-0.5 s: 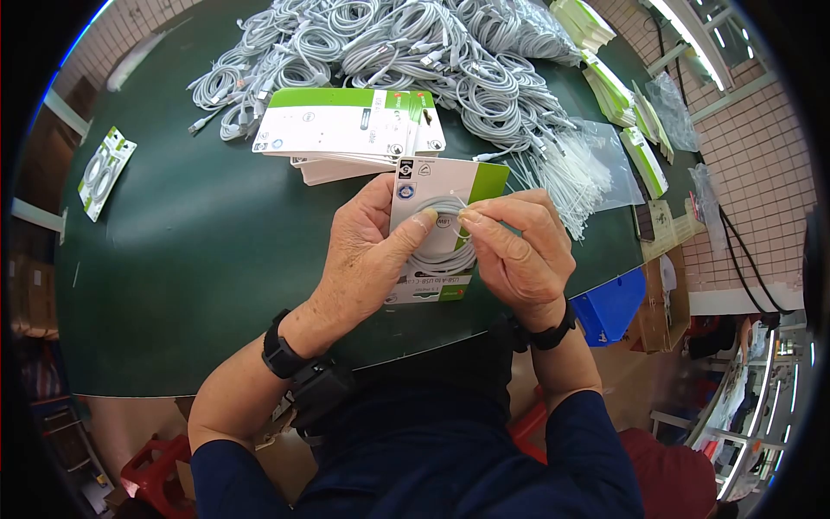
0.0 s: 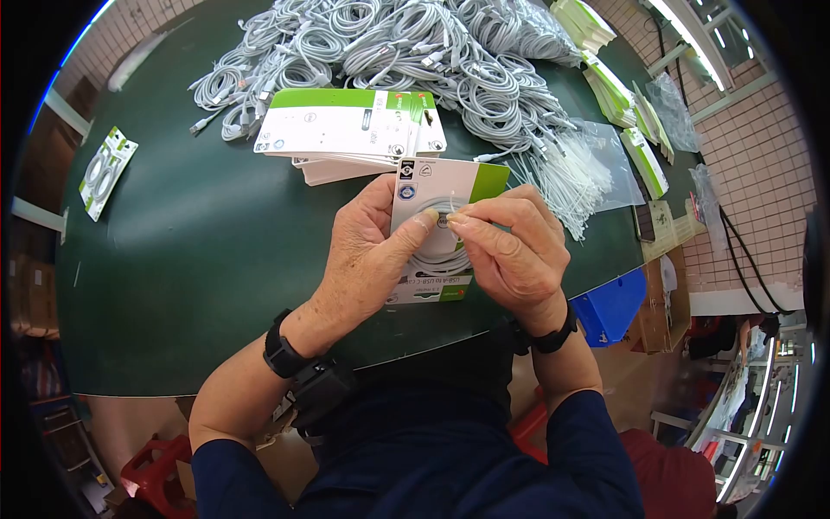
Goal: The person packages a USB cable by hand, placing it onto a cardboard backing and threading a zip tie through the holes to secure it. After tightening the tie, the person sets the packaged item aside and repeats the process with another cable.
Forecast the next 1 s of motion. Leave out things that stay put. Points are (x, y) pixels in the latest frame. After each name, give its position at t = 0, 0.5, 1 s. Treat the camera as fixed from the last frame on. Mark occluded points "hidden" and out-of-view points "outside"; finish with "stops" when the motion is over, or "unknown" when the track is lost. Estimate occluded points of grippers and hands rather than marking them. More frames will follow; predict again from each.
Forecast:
thin white zip tie: (445, 218) (454, 203) (445, 215)

